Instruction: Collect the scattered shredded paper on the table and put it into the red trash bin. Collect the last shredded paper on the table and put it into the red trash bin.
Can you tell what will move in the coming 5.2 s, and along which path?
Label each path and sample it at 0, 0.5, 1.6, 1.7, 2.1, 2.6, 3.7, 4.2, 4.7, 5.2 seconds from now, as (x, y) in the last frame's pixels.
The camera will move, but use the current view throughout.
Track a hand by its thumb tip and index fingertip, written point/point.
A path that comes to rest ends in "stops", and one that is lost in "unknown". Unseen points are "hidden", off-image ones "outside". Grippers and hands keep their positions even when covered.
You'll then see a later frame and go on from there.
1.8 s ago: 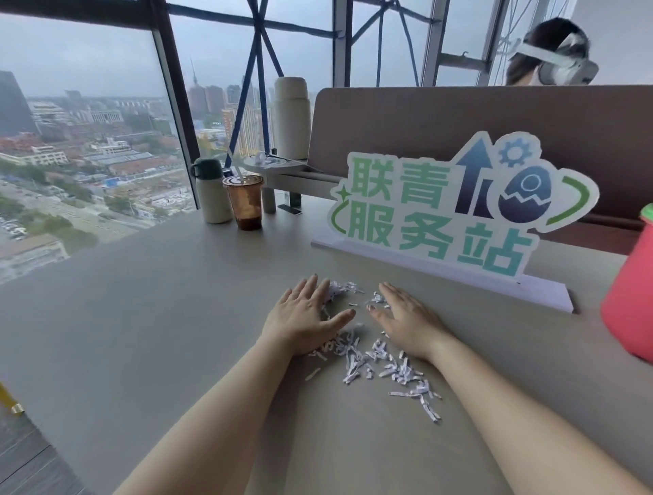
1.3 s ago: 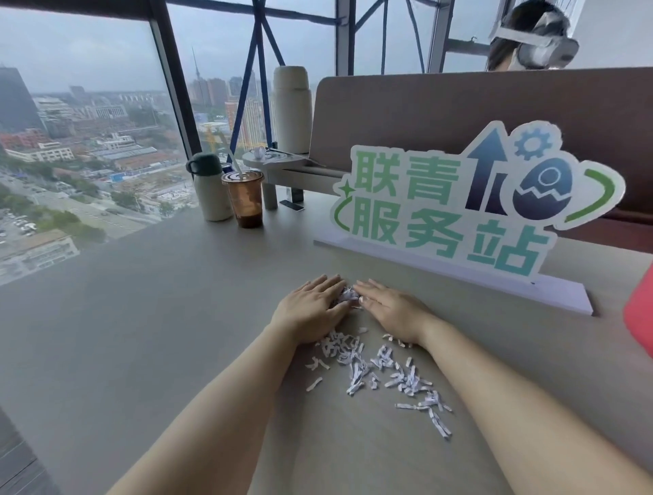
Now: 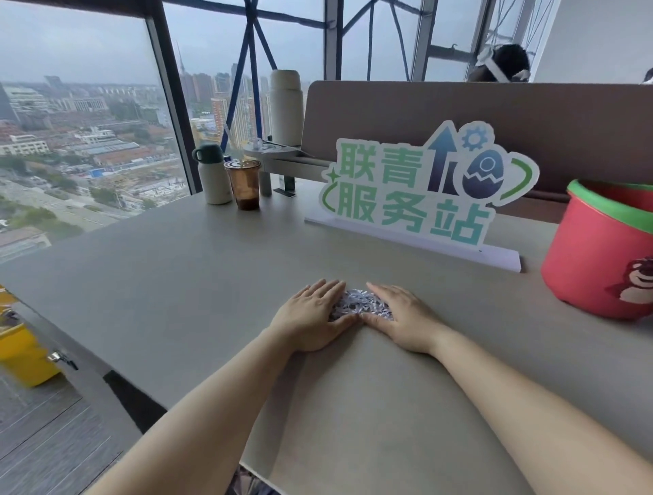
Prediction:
bunch of white shredded paper: (360, 303) (361, 303) (375, 280) (383, 277) (439, 271) (534, 264) outside hidden hidden hidden
left hand: (357, 311)/(343, 277) (358, 310)/(355, 290) (367, 283)/(363, 281) (374, 279)/(370, 278) (431, 271)/(423, 266) (514, 261)/(502, 257) outside/(633, 177) outside outside (531, 244)/(526, 224)
right hand: (361, 313)/(366, 280) (363, 312)/(366, 293) (391, 282)/(393, 284) (400, 280)/(402, 282) (453, 277)/(456, 282) (547, 269)/(547, 275) outside outside outside (638, 247)/(627, 235)

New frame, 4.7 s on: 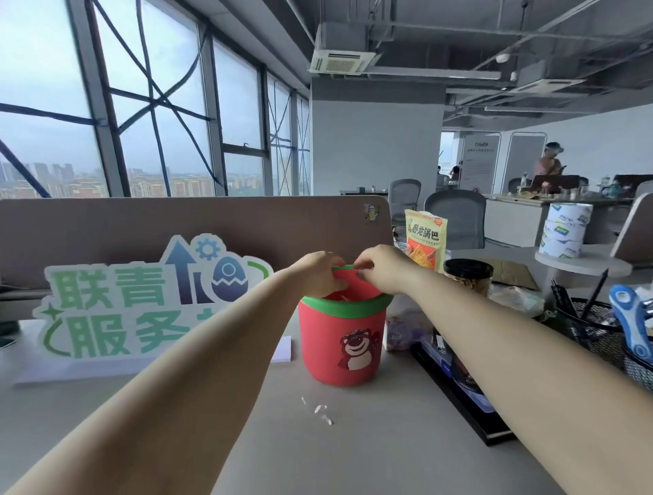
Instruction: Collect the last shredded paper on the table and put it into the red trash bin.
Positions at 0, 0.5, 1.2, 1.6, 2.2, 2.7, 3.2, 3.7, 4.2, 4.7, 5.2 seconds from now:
bunch of white shredded paper: hidden hidden outside outside outside outside (103, 494) outside outside (107, 489) (113, 494)
left hand: (346, 279)/(345, 269) (246, 364)/(246, 339) outside/(106, 457) (165, 465)/(151, 441) outside outside/(70, 468) outside/(88, 454) outside outside/(92, 461) outside/(110, 471) outside
right hand: (358, 269)/(353, 266) (326, 339)/(319, 328) (262, 448)/(298, 389) (245, 432)/(249, 406) outside/(193, 462) outside/(134, 452) outside/(135, 443) outside/(183, 449) outside/(131, 442) (110, 494)/(118, 473) (137, 483)/(139, 480)

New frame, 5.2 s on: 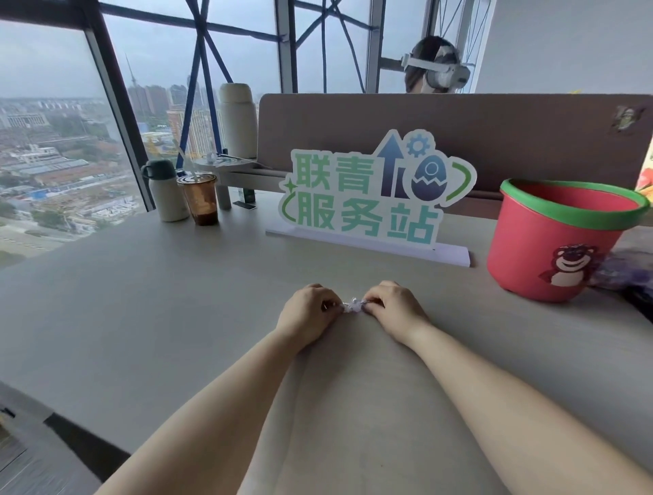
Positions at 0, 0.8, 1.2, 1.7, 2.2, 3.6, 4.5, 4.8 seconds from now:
bunch of white shredded paper: (352, 305) (437, 277) (535, 231) (587, 183) hidden hidden hidden hidden
bunch of white shredded paper: hidden (397, 325) (397, 325) hidden hidden (357, 312) (357, 314) (346, 314)
left hand: (340, 307)/(339, 306) (424, 274)/(421, 273) (517, 227)/(510, 228) (572, 178)/(569, 184) (559, 176)/(565, 183) (351, 309)/(347, 284) (350, 317)/(349, 306) (341, 319)/(339, 304)
right hand: (364, 305)/(363, 305) (446, 275)/(447, 277) (542, 231)/(539, 234) (588, 182)/(587, 186) (600, 186)/(588, 189) (362, 311)/(362, 282) (367, 319)/(366, 306) (352, 319)/(350, 304)

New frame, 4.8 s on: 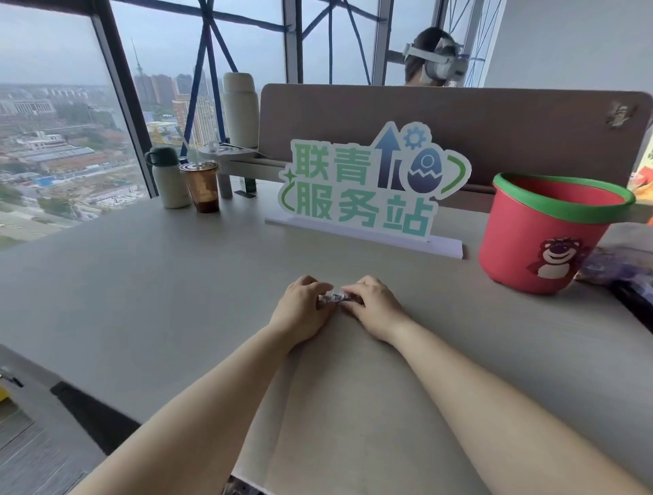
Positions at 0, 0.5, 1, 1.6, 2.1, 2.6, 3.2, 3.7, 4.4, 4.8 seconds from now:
bunch of white shredded paper: (338, 298) (344, 296) (342, 298) (364, 278) (461, 213) (576, 171) hidden hidden hidden hidden
left hand: (333, 303)/(331, 289) (338, 300)/(341, 293) (336, 297)/(339, 297) (345, 278)/(346, 280) (439, 212)/(437, 216) (556, 162)/(561, 168) (504, 179)/(512, 167) (321, 314)/(323, 296) (313, 308)/(330, 295) (327, 302)/(334, 299)
right hand: (342, 303)/(341, 289) (346, 300)/(341, 291) (346, 299)/(345, 299) (372, 275)/(375, 278) (471, 213)/(474, 220) (585, 168)/(580, 172) (559, 179)/(551, 176) (374, 326)/(389, 303) (362, 312)/(365, 302) (363, 311)/(364, 306)

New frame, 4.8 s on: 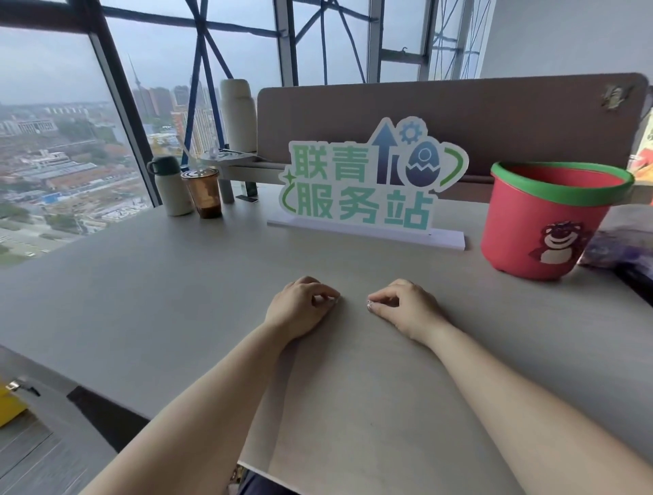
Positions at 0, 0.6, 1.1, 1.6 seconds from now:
few white paper shreds: (333, 298) (337, 299) (338, 301) (344, 284)
few white paper shreds: (369, 303) (370, 304) (370, 305) (396, 288)
left hand: (332, 298)/(338, 295) (339, 301)/(330, 301) (335, 297)/(333, 300) (342, 282)/(336, 289)
right hand: (368, 305)/(369, 301) (368, 306)/(368, 301) (370, 306)/(373, 308) (397, 287)/(400, 292)

